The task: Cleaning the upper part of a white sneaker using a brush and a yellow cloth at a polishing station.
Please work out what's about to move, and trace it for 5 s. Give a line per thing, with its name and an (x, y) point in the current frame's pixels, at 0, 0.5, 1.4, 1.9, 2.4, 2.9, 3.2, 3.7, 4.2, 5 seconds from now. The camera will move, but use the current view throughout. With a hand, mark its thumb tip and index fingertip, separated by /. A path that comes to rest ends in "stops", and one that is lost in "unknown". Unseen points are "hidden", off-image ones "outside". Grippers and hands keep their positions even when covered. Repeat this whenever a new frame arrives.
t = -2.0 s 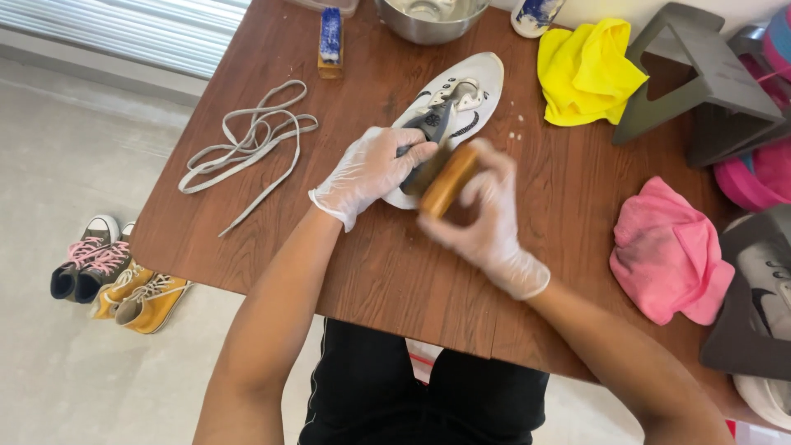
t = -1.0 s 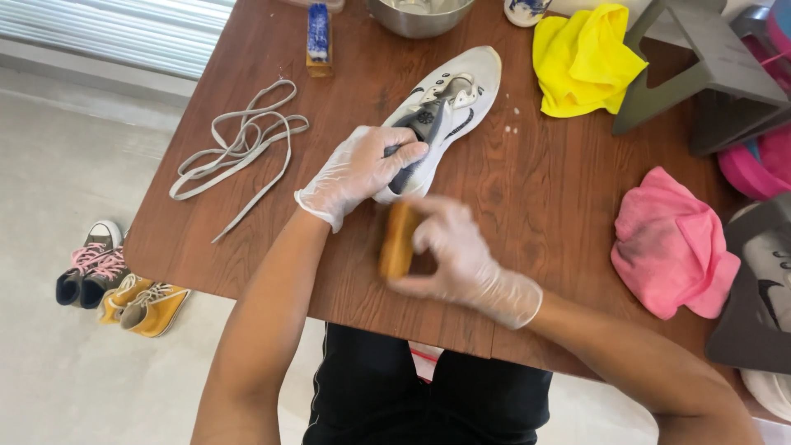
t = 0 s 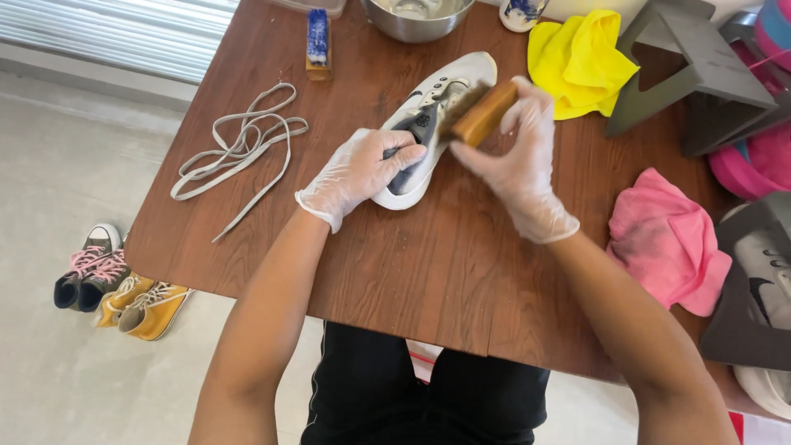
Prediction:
white sneaker with black swoosh: (431, 121) (437, 118) (431, 118) (437, 118) (429, 118) (431, 115) (427, 117) (435, 124) (422, 153) (425, 161)
wooden brush with brown bristles: (482, 114) (408, 225) (451, 151) (403, 226) (475, 121) (409, 221) (483, 109) (414, 237) (510, 131) (468, 206)
left hand: (425, 147)/(398, 170) (426, 148)/(414, 171) (422, 140)/(410, 165) (430, 144)/(419, 168) (427, 139)/(415, 164) (433, 141)/(420, 167) (425, 141)/(415, 164) (430, 148)/(415, 172) (404, 203)/(398, 192) (437, 189)/(400, 173)
right hand: (458, 146)/(503, 130) (397, 268)/(435, 236) (426, 187)/(482, 164) (390, 272)/(433, 243) (449, 155)/(500, 139) (398, 267)/(441, 231) (459, 140)/(511, 131) (404, 281)/(445, 249) (482, 158)/(534, 149) (453, 247)/(495, 220)

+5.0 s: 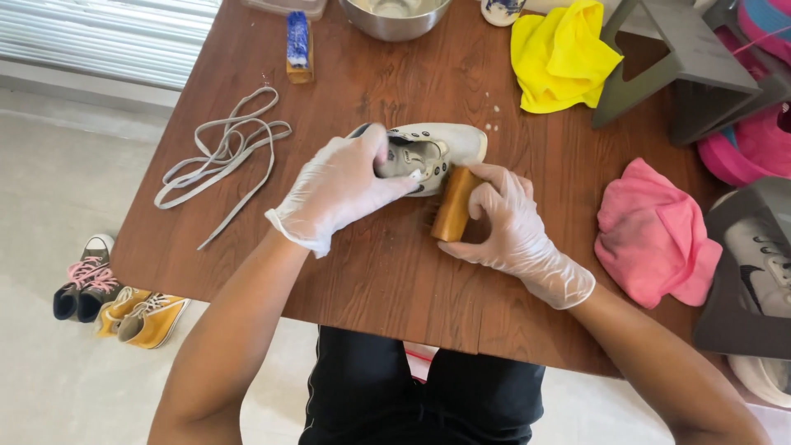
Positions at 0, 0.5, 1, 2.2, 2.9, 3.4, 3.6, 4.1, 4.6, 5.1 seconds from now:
white sneaker with black swoosh: (405, 161) (393, 172) (390, 172) (392, 172) (399, 156) (407, 157) (413, 160) (403, 155) (405, 150) (407, 148)
wooden brush with brown bristles: (452, 204) (521, 143) (473, 160) (506, 137) (497, 167) (514, 120) (475, 214) (503, 147) (528, 119) (470, 182)
left hand: (418, 188)/(381, 174) (459, 200)/(443, 158) (425, 188)/(424, 145) (432, 146)/(416, 154) (452, 141)/(451, 161) (445, 130)/(439, 182) (442, 128)/(446, 173) (452, 114)/(440, 140) (450, 110)/(441, 139) (437, 108)/(431, 144)
right hand: (440, 245)/(480, 217) (493, 176)/(554, 160) (449, 205)/(497, 167) (478, 173)/(531, 139) (495, 214)/(518, 161) (512, 165)/(539, 136) (489, 257)/(501, 221) (491, 188)/(523, 164) (503, 158)/(550, 140) (455, 228)/(485, 196)

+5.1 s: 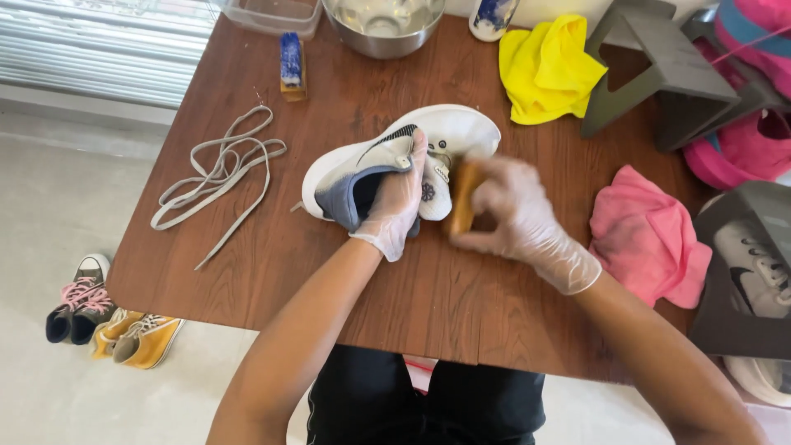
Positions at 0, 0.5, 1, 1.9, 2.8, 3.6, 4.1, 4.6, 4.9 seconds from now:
white sneaker with black swoosh: (400, 164) (397, 163) (394, 166) (394, 160) (386, 155) (384, 154) (389, 147) (397, 148) (400, 146)
wooden brush with brown bristles: (463, 195) (530, 67) (482, 107) (531, 119) (485, 146) (470, 162) (505, 110) (526, 116) (533, 118)
left hand: (428, 127)/(424, 159) (419, 132)/(437, 156) (421, 134)/(447, 167) (446, 148)/(432, 167) (416, 134)/(413, 135) (422, 135)/(418, 136) (430, 132)/(431, 147) (428, 116)/(437, 125) (458, 126)/(452, 177)
right hand: (451, 241)/(480, 209) (501, 109)/(549, 91) (487, 152)/(509, 127) (505, 164)/(553, 148) (458, 178)/(501, 168) (454, 203)/(493, 179) (481, 146)/(516, 126) (496, 152)/(543, 142) (504, 150)/(550, 141)

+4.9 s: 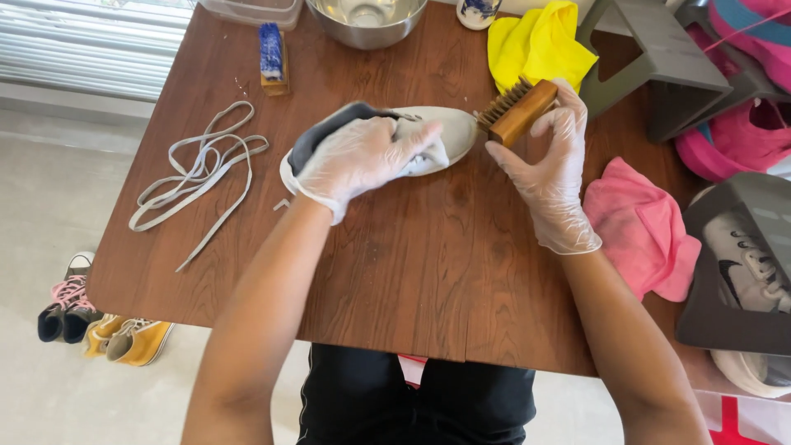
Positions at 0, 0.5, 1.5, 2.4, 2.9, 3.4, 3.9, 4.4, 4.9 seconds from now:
white sneaker with black swoosh: (381, 143) (378, 139) (388, 129) (386, 143) (384, 146) (383, 148) stops
wooden brush with brown bristles: (519, 112) (430, 169) (415, 171) (475, 137) (453, 179) (478, 119) (459, 80) (383, 95) (407, 111)
left hand: (440, 123)/(436, 174) (392, 159)/(374, 166) (397, 142)/(385, 154) (407, 181)/(394, 186) (403, 193)/(392, 199) (373, 207)/(395, 206) (394, 198)/(395, 198) (377, 204)/(398, 192) (393, 195)/(400, 186)
right hand: (490, 146)/(536, 136) (414, 214)/(453, 184) (397, 214)/(438, 186) (465, 179)/(498, 153) (458, 228)/(477, 190) (476, 165)/(495, 143) (434, 96)/(469, 55) (362, 96)/(394, 107) (383, 118)/(405, 98)

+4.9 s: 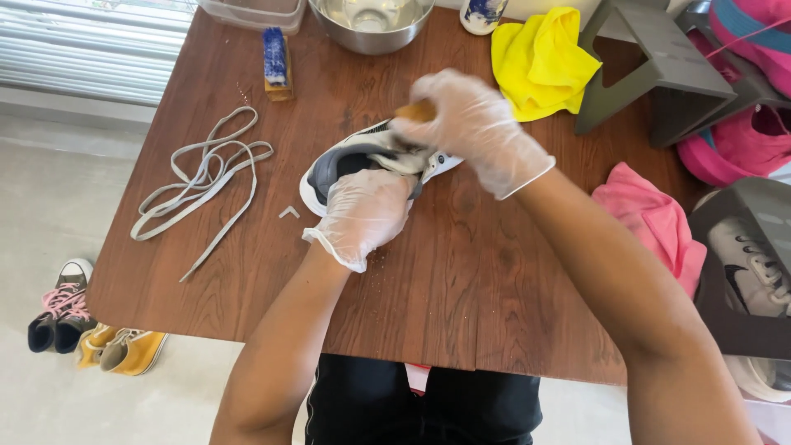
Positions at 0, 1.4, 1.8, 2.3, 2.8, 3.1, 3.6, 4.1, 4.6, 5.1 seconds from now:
wooden brush with brown bristles: (414, 116) (500, 103) (472, 81) (425, 96) (357, 127) (441, 90) (439, 114) (432, 165) (470, 135) (433, 138)
left hand: (399, 200)/(406, 191) (399, 202)/(406, 201) (413, 221)/(428, 192) (416, 207)/(427, 182) (424, 199)/(425, 187) (416, 207)/(429, 187) (431, 198)/(422, 188) (420, 194)/(389, 184) (432, 199)/(408, 186) (436, 205)/(422, 192)
right hand: (391, 124)/(412, 104) (481, 107)/(510, 85) (450, 87)/(472, 84) (399, 109)/(425, 67) (345, 146)/(348, 96) (422, 105)/(449, 62) (428, 134)/(437, 96) (417, 174)/(424, 142) (453, 152)/(474, 112) (419, 149)/(430, 108)

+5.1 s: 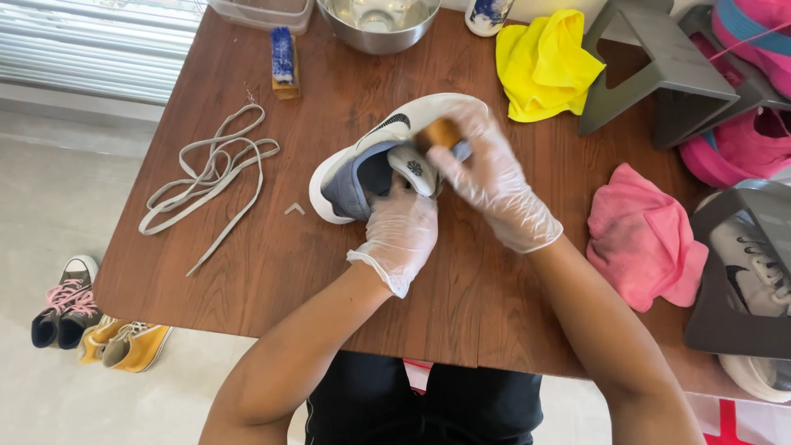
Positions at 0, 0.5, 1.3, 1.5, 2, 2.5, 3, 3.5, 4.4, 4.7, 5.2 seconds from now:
white sneaker with black swoosh: (394, 152) (389, 149) (388, 145) (390, 136) (395, 138) (389, 134) (397, 131) (402, 152) stops
wooden brush with brown bristles: (439, 136) (418, 156) (480, 112) (477, 116) (439, 162) (412, 170) (462, 142) (530, 106) (519, 112) (480, 161) (533, 131)
left hand: (440, 204)/(426, 191) (430, 201)/(425, 183) (420, 169)/(397, 148) (415, 147)/(390, 158) (410, 134)/(392, 144) (409, 125)/(396, 136) (417, 127)/(401, 135) (432, 161)/(417, 165) (423, 197)/(422, 198) (424, 189)/(420, 188) (414, 171)/(408, 170)
right hand: (424, 147)/(436, 107) (405, 174)/(412, 126) (468, 124)/(484, 88) (458, 144)/(496, 89) (412, 202)/(470, 116) (387, 208)/(441, 133) (432, 177)/(490, 126) (499, 134)/(564, 92) (497, 154)/(534, 120) (482, 208)/(504, 164) (503, 167)/(549, 151)

